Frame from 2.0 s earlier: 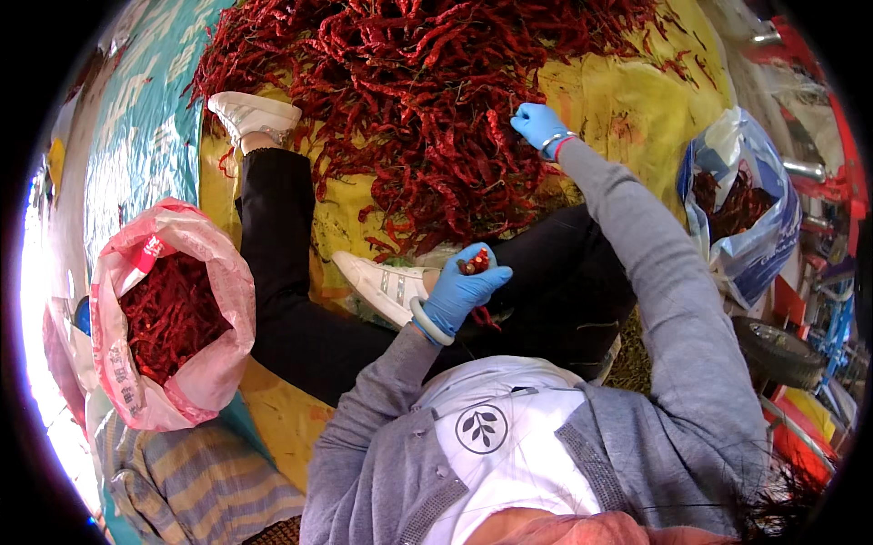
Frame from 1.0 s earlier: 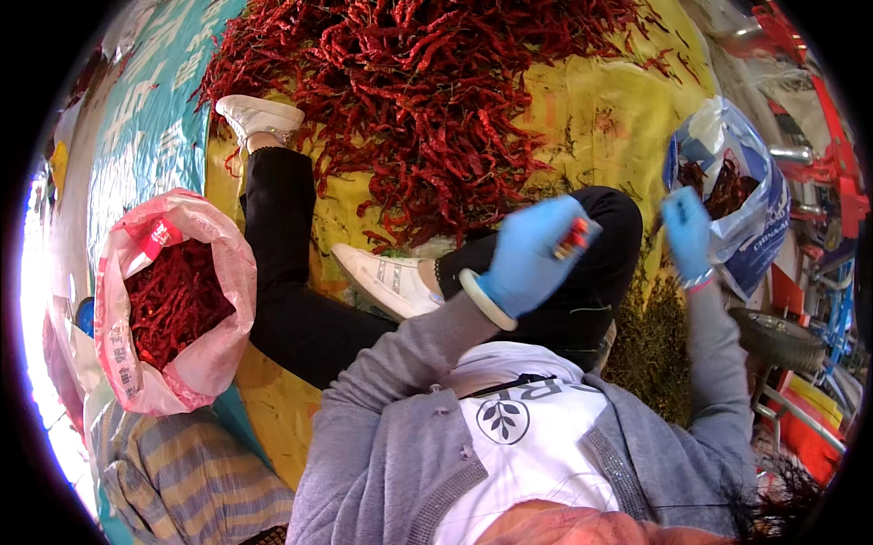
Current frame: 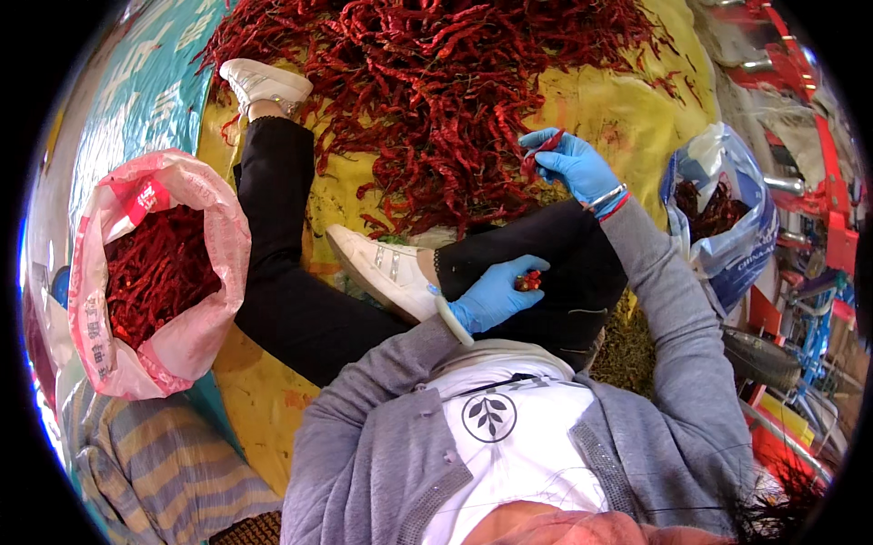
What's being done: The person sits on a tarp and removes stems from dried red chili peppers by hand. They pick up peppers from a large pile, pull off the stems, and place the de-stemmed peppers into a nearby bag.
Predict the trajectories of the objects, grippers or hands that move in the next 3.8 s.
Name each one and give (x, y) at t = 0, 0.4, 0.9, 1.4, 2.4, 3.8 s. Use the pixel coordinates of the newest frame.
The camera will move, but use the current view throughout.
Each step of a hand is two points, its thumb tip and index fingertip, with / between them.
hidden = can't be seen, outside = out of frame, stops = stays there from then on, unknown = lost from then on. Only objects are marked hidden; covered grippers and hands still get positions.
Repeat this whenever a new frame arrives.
bunch of dried red chili peppers: (528, 281) (505, 256) (446, 198) (426, 139) (445, 222) (441, 232)
single dried red chili pepper: (543, 147) (560, 168) hidden hidden hidden hidden
left hand: (542, 293)/(547, 270) (523, 265)/(524, 254) (465, 184)/(462, 187) (428, 145)/(413, 141) (457, 218)/(463, 213) (462, 228)/(458, 225)
right hand: (538, 154)/(526, 144) (549, 181)/(548, 184) (505, 106)/(510, 100) (521, 144)/(527, 141) (482, 218)/(474, 218) (517, 105)/(524, 108)

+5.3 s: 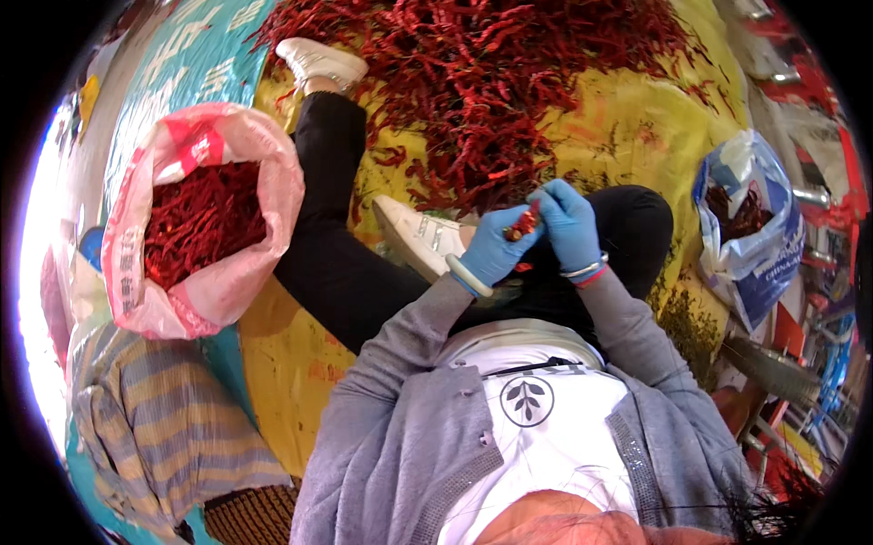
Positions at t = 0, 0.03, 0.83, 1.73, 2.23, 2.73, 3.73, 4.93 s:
bunch of dried red chili peppers: (522, 226) (526, 230) (462, 158) (488, 190) (487, 201) (483, 204) (488, 218) (489, 226)
left hand: (536, 228)/(538, 221) (539, 234)/(541, 223) (466, 158)/(452, 144) (494, 183)/(495, 162) (500, 197)/(497, 180) (499, 205)/(494, 189) (504, 212)/(504, 191) (491, 213)/(498, 193)
right hand: (539, 195)/(536, 204) (540, 199)/(537, 208) (514, 177)/(498, 160) (514, 188)/(504, 160) (527, 171)/(523, 162) (507, 175)/(510, 179) (510, 203)/(511, 191) (514, 203)/(503, 200)

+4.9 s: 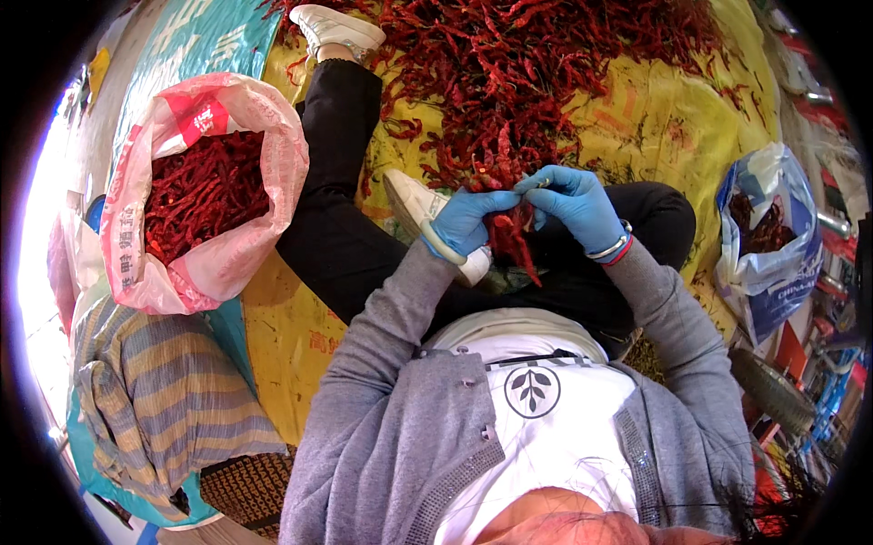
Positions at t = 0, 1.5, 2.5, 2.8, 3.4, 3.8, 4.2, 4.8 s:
bunch of dried red chili peppers: (506, 211) (514, 208) (535, 220) (539, 222) (531, 226) (538, 242) (538, 250) (521, 248)
left hand: (509, 197)/(518, 177) (529, 201)/(533, 187) (552, 208)/(555, 201) (550, 215)/(551, 203) (554, 221)/(557, 213) (561, 244)/(560, 236) (561, 250)/(562, 248) (539, 249)/(549, 240)
right hand: (535, 190)/(523, 186) (544, 184)/(541, 184) (573, 206)/(569, 204) (573, 199)/(574, 204) (580, 208)/(580, 214) (621, 190)/(621, 195) (659, 291)/(658, 266) (577, 237)/(570, 228)

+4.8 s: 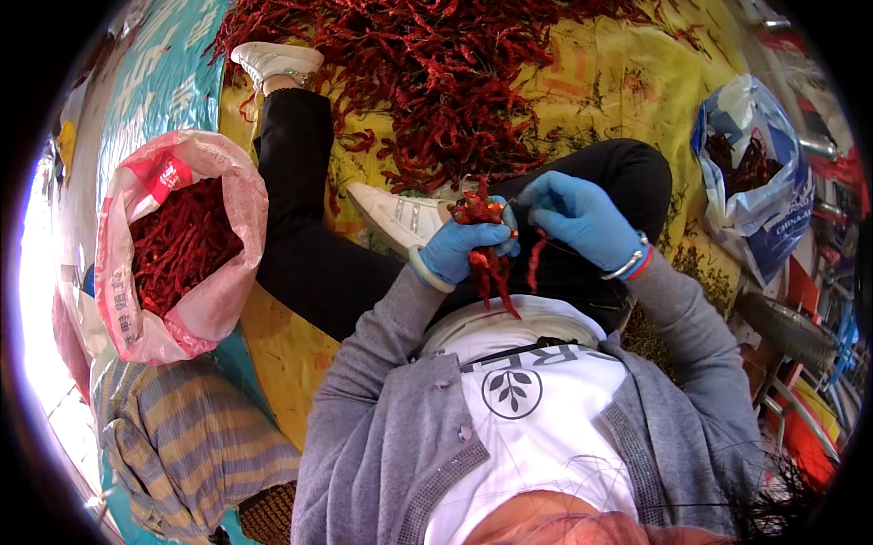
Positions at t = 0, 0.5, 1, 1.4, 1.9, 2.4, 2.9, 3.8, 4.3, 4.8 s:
bunch of dried red chili peppers: (484, 234) (493, 233) (493, 227) (492, 226) (490, 219) (513, 209) (502, 211) (557, 262) (565, 273) (554, 269)
left hand: (502, 232)/(512, 221) (508, 214)/(514, 200) (512, 219)/(512, 202) (513, 210)/(515, 205) (509, 211)/(510, 203) (541, 208)/(538, 199) (526, 216)/(527, 206) (582, 268)/(584, 265) (592, 288)/(588, 279) (578, 280)/(583, 266)
right hand: (537, 212)/(528, 204) (511, 204)/(511, 196) (524, 187)/(521, 193) (528, 192)/(522, 200) (537, 180)/(526, 185) (546, 170)/(553, 189) (529, 189)/(535, 198) (608, 237)/(619, 248) (607, 240)/(612, 256) (592, 257)/(590, 261)

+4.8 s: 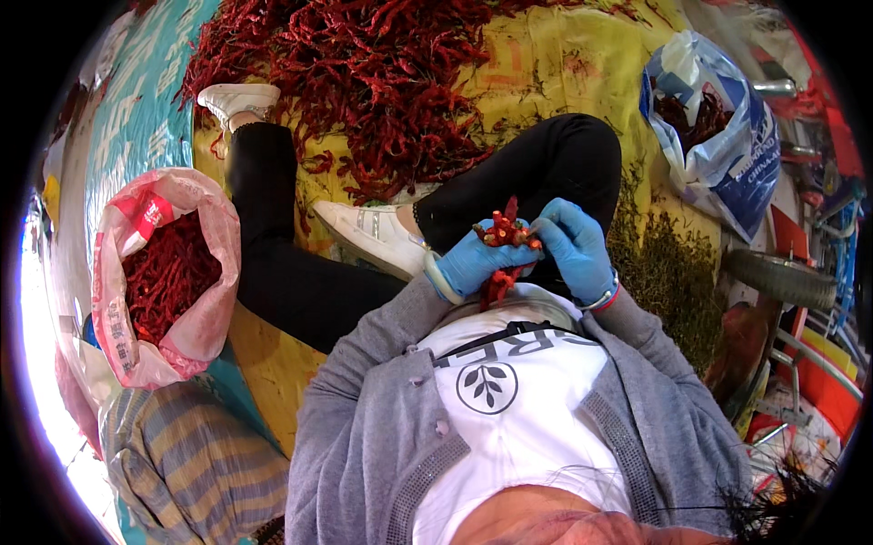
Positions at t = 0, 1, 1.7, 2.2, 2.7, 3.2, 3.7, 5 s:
bunch of dried red chili peppers: (506, 245) (497, 239) (371, 248) (120, 301) hidden hidden hidden hidden
small bunch of dried red chili peppers: hidden hidden hidden hidden hidden (370, 163) (392, 148) (417, 180)
left hand: (531, 251)/(537, 238) (519, 235)/(519, 228) (344, 214)/(359, 216) (133, 294)/(120, 288) (304, 219)/(301, 211) (387, 165)/(365, 156) (403, 156)/(402, 140) (428, 180)/(435, 178)
right hand: (541, 226)/(540, 231) (567, 195)/(563, 207) (488, 227)/(480, 220) (470, 155)/(466, 152) (466, 111)/(454, 104) (425, 125)/(426, 123) (408, 148)/(396, 137) (428, 154)/(430, 161)

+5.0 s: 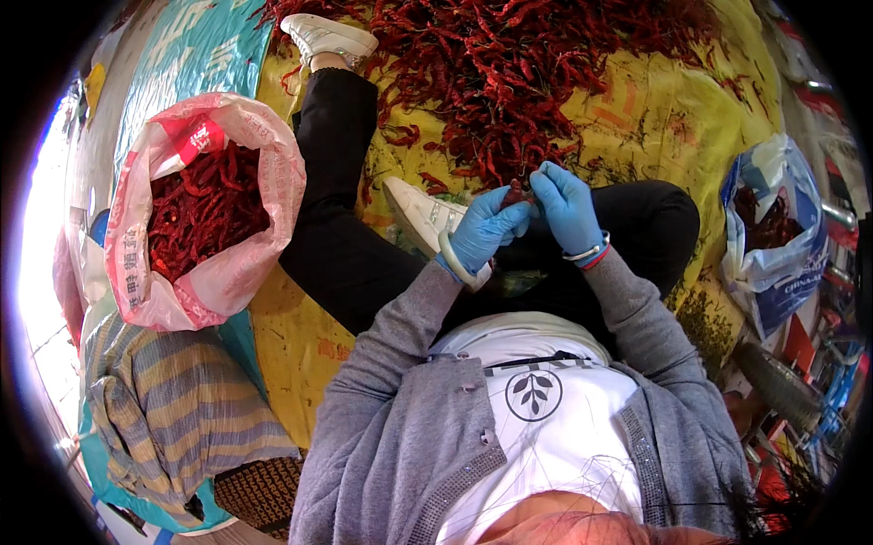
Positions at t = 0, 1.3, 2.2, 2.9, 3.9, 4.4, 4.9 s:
small bunch of dried red chili peppers: (514, 200) (480, 162) (501, 192) (491, 203) (509, 235) (480, 242) (484, 238)
left hand: (526, 206)/(533, 206) (488, 162)/(483, 153) (510, 197)/(513, 183) (517, 197)/(519, 195) (528, 241)/(534, 240) (488, 218)/(494, 221) (494, 212)/(500, 221)
right hand: (534, 178)/(533, 186) (503, 154)/(500, 147) (515, 185)/(513, 174) (538, 176)/(531, 171) (616, 206)/(611, 209) (476, 157)/(466, 148) (472, 150)/(455, 141)

